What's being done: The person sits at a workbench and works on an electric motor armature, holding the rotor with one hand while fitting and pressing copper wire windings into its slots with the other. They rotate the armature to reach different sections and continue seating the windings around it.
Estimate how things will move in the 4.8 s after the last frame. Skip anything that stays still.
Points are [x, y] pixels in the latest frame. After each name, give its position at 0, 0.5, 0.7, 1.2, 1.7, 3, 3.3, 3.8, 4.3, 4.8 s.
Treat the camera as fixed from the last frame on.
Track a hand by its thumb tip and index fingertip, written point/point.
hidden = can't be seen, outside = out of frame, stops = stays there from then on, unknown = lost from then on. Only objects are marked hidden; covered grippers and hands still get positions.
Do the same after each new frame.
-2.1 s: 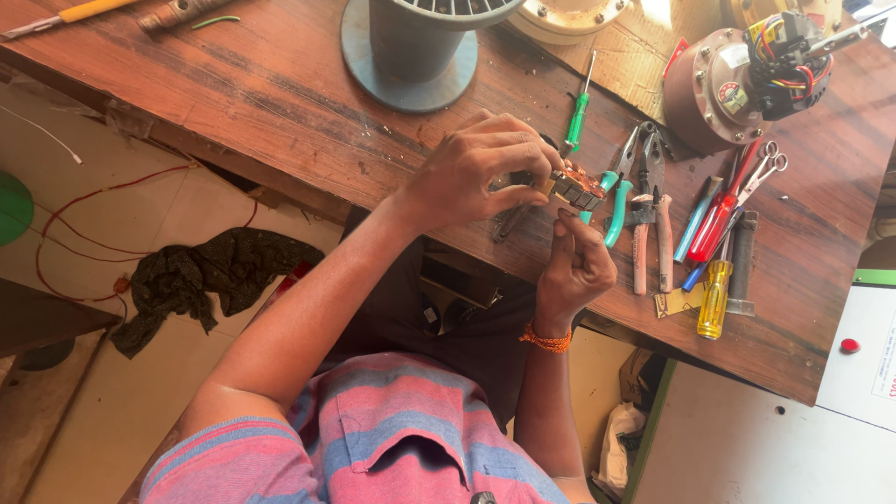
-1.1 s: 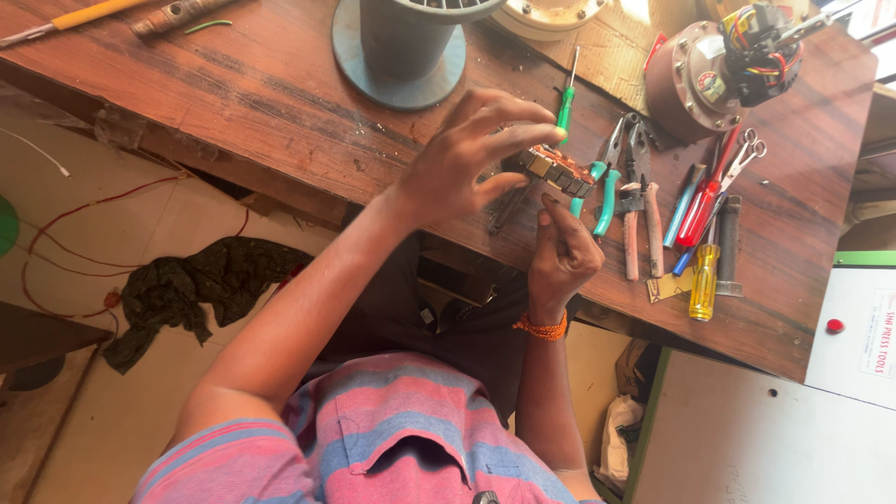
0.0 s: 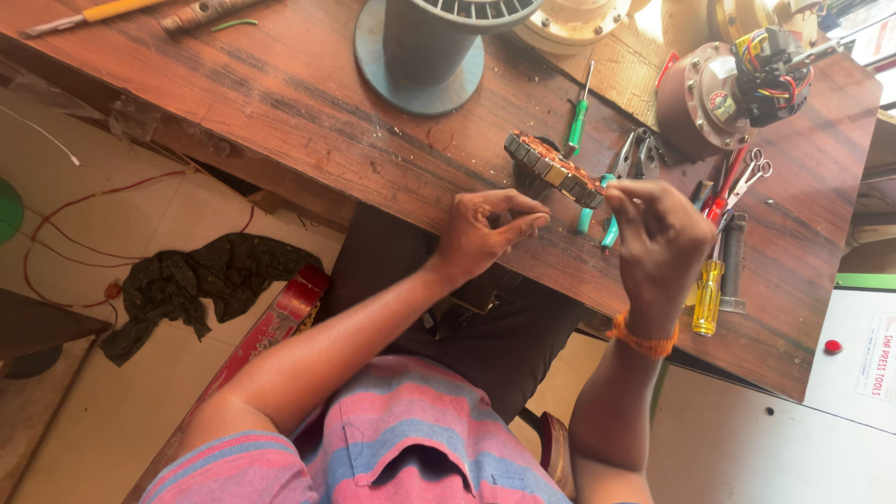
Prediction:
copper-wound motor armature: [554, 168] [554, 168] [554, 168] [556, 168] [556, 169] [568, 185] stops
left hand: [542, 219]/[543, 212] [545, 214]/[542, 221] [546, 209]/[538, 218] [547, 200]/[540, 210] [557, 191]/[550, 198] [563, 202]/[593, 174] [552, 205]/[595, 196] [532, 211]/[556, 201] [532, 213]/[557, 204] [530, 202]/[543, 194]
right hand: [611, 192]/[620, 188] [604, 129]/[608, 124] [602, 128]/[608, 123] [583, 128]/[588, 128] [613, 156]/[621, 148] [519, 244]/[525, 239] [518, 241]/[522, 237] [525, 247]/[521, 237] [525, 253]/[523, 236] [541, 248]/[534, 240]

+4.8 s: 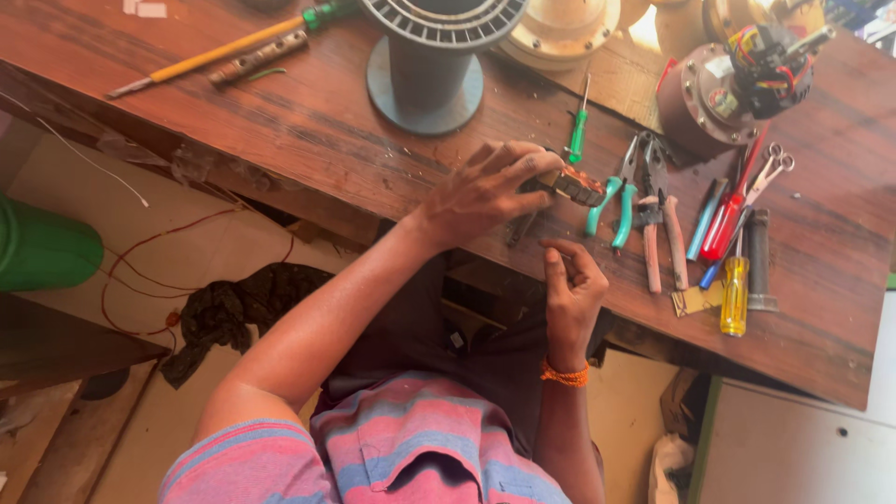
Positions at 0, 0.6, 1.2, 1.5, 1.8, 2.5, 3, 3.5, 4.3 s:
left hand: [531, 206]/[543, 197] [526, 223]/[533, 219] [544, 196]/[533, 193] [556, 199]/[548, 190] [562, 212]/[606, 134] [550, 200]/[576, 158] [550, 209]/[568, 158] [548, 189]/[561, 164] [544, 194]/[556, 163]
right hand: [548, 251]/[542, 244] [585, 243]/[591, 237] [574, 139]/[577, 137] [591, 139]/[595, 136] [605, 144]/[610, 145] [563, 233]/[566, 228] [548, 238]/[550, 233] [547, 236]/[551, 232] [543, 232]/[549, 230]

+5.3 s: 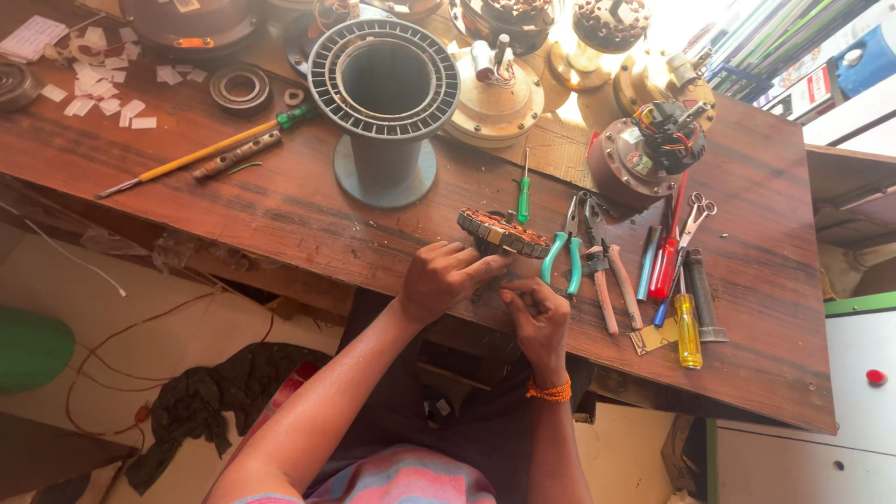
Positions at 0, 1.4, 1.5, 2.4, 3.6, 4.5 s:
left hand: [487, 272]/[507, 255] [496, 260]/[494, 262] [498, 259]/[494, 262] [519, 264]/[537, 183] [510, 258]/[518, 233] [506, 259]/[521, 231]
right hand: [506, 292]/[507, 288] [514, 227]/[516, 217] [518, 223]/[516, 216] [547, 221]/[551, 225] [513, 283]/[514, 283] [500, 291]/[502, 284]

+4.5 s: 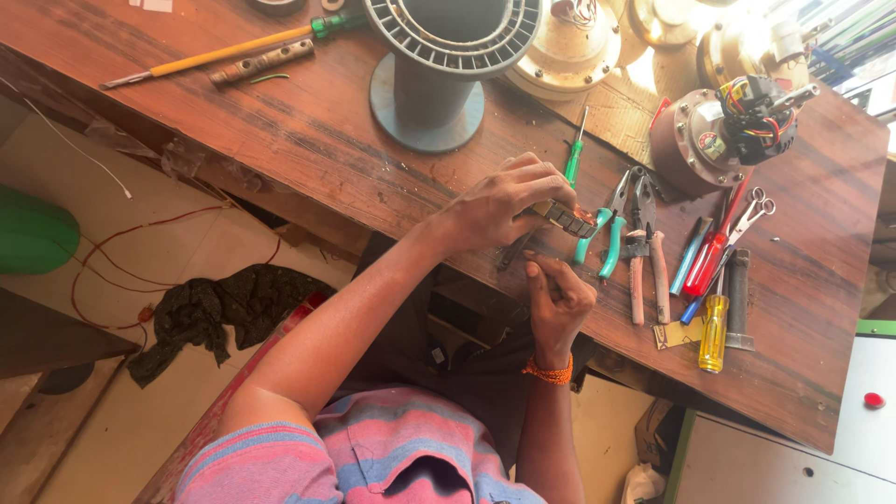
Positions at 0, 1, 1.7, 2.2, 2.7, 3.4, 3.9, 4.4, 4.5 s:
copper-wound motor armature: [559, 214] [546, 201] [546, 201] [544, 200] [545, 201] [555, 211] stops
left hand: [545, 231]/[571, 203] [506, 242]/[536, 232] [537, 239]/[525, 232] [539, 229]/[525, 231] [546, 221]/[532, 222] [568, 240]/[591, 181] [547, 220]/[556, 199] [553, 210]/[575, 197] [552, 210]/[576, 204]
right hand: [529, 262]/[532, 255] [524, 268]/[532, 252] [548, 263]/[552, 254] [574, 188]/[575, 183] [563, 181]/[565, 182] [582, 189]/[589, 189] [604, 207]/[612, 206] [618, 248]/[624, 244] [607, 254]/[612, 248]

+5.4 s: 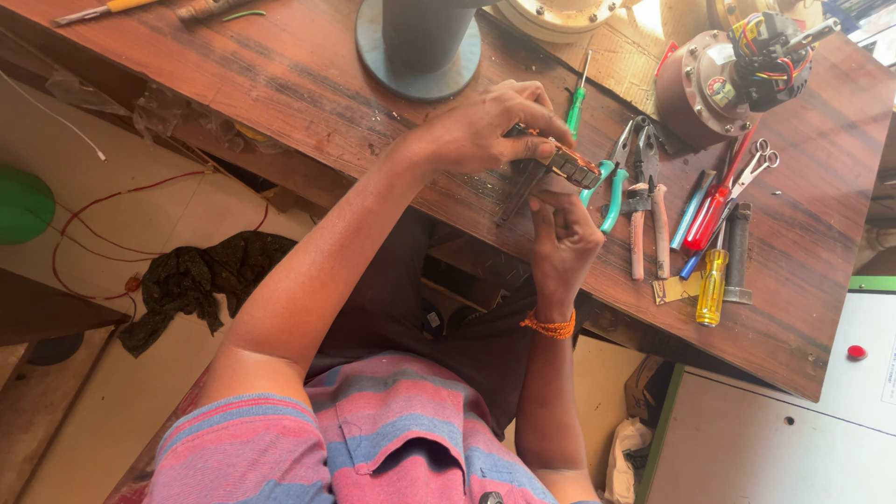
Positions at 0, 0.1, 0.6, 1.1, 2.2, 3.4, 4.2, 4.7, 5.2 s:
left hand: [553, 159]/[573, 143] [554, 158]/[570, 134] [550, 150]/[548, 137] [547, 174]/[555, 148] [542, 165]/[554, 142] [515, 199]/[534, 188] [542, 180]/[535, 183] [552, 181]/[546, 175] [556, 184]/[604, 117]
right hand: [535, 201]/[538, 199] [538, 209]/[540, 205] [531, 220]/[536, 201] [530, 222]/[537, 203] [530, 221]/[537, 200] [551, 234]/[557, 214] [584, 137]/[586, 133] [586, 126]/[593, 122] [614, 196]/[621, 192]

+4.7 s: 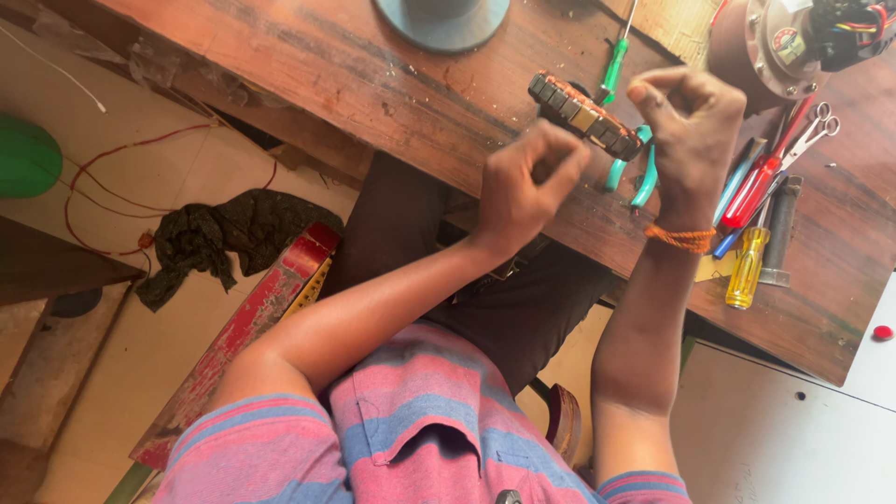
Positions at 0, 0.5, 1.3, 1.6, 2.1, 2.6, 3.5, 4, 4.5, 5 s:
copper-wound motor armature: [584, 116] [602, 128] [585, 115] [585, 115] [582, 117] [583, 115] [601, 131] [589, 116] [579, 115] [582, 116]
left hand: [587, 151]/[580, 145] [591, 154]/[659, 80] [559, 178]/[586, 167] [574, 162]/[573, 156] [574, 144]/[565, 147] [574, 144]/[563, 148] [588, 155]/[642, 90] [567, 173]/[586, 161] [576, 155]/[568, 152] [580, 142]/[570, 140]
right hand: [629, 86]/[637, 82] [655, 169]/[663, 165] [576, 208]/[578, 199] [620, 178]/[622, 175] [610, 89]/[611, 88] [606, 86]/[607, 82] [605, 182]/[612, 183] [561, 201]/[568, 199] [609, 106]/[614, 101] [624, 96]/[628, 96]

